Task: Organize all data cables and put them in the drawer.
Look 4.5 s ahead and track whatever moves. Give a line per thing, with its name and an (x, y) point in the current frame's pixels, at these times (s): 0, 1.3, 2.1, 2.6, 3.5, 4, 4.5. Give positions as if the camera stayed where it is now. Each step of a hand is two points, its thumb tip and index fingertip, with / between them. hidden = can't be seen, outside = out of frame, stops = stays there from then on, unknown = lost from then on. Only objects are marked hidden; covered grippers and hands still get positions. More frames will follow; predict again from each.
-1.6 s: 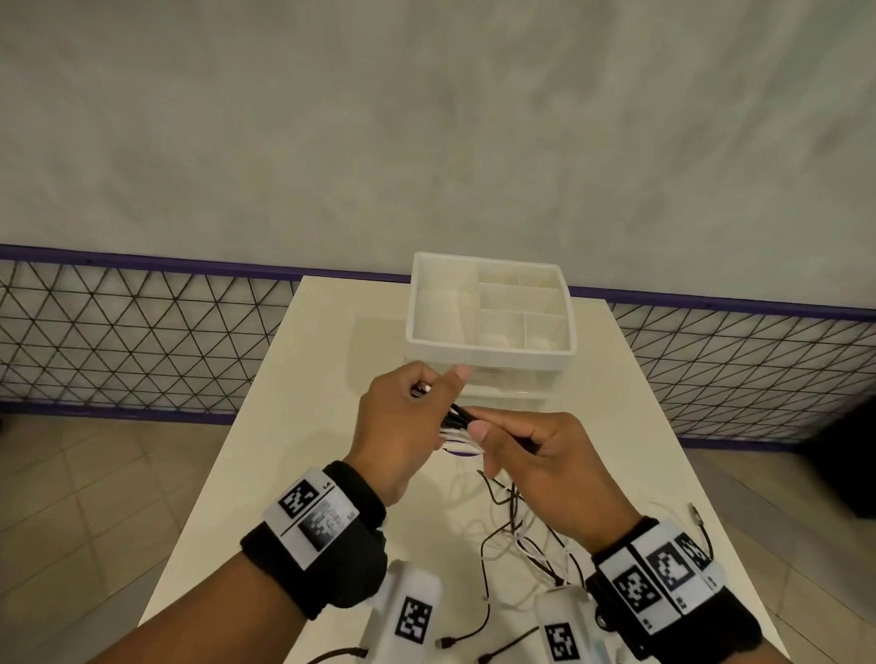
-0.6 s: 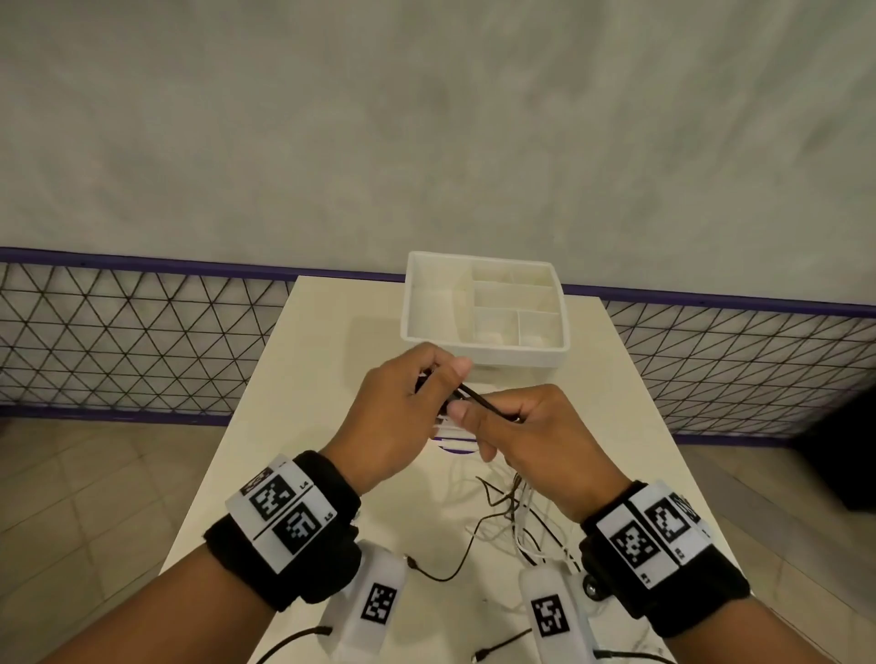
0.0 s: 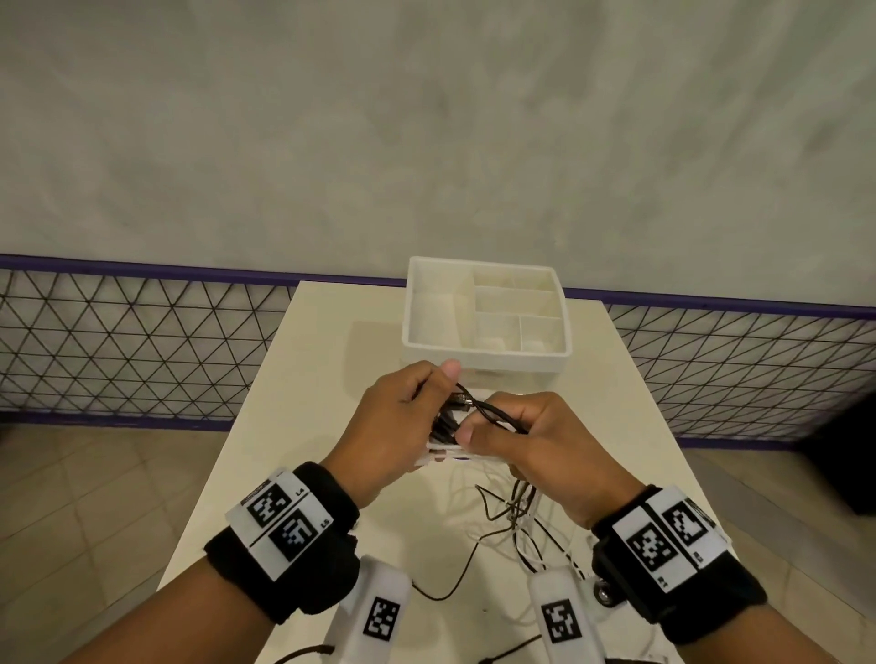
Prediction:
bundle of black and white data cables: (472, 418) (497, 385) (443, 395) (454, 362) (420, 474) (402, 375) (407, 403)
left hand: (454, 360)/(460, 400) (439, 336)/(401, 384) (403, 394)/(378, 424) (401, 341)/(403, 392) (472, 371)/(429, 422) (441, 345)/(413, 383) (426, 339)/(438, 374)
right hand: (468, 432)/(468, 443) (516, 433)/(544, 440) (493, 396)/(470, 390) (508, 357)/(491, 383) (487, 430)/(490, 456) (534, 357)/(503, 366) (437, 431)/(417, 372)

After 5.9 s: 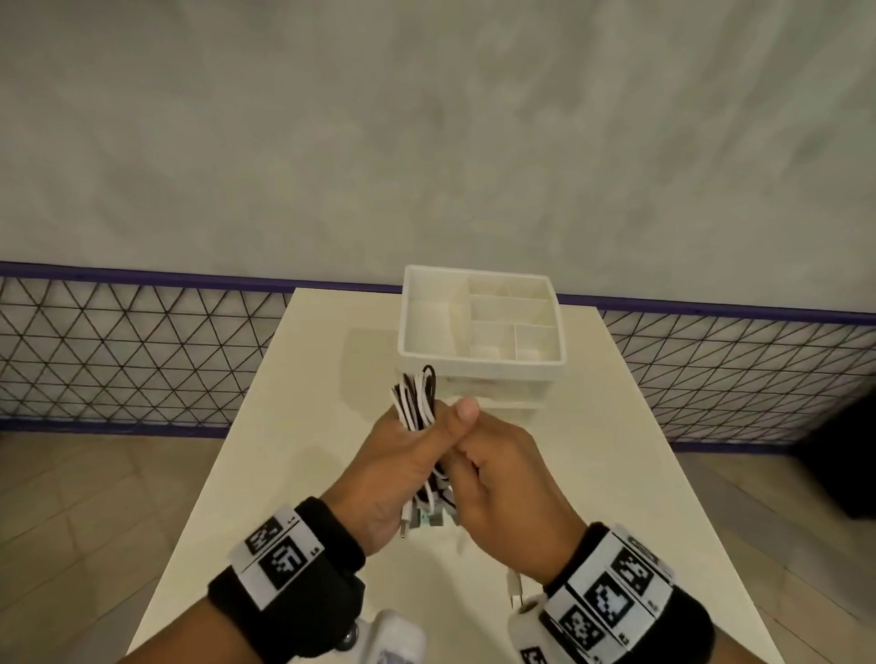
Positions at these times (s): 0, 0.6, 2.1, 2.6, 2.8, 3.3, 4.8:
bundle of black and white data cables: (424, 441) (402, 432) (410, 392) (430, 398) (441, 414) (450, 403) (461, 439)
left hand: (474, 400)/(471, 431) (458, 380)/(429, 408) (447, 359)/(442, 383) (466, 385)/(463, 399) (479, 380)/(488, 386) (483, 397)/(495, 393) (463, 474)/(464, 479)
right hand: (452, 438)/(429, 447) (468, 490)/(487, 501) (511, 382)/(507, 344) (497, 408)/(497, 408) (492, 377)/(469, 386) (437, 450)/(431, 383) (478, 468)/(461, 433)

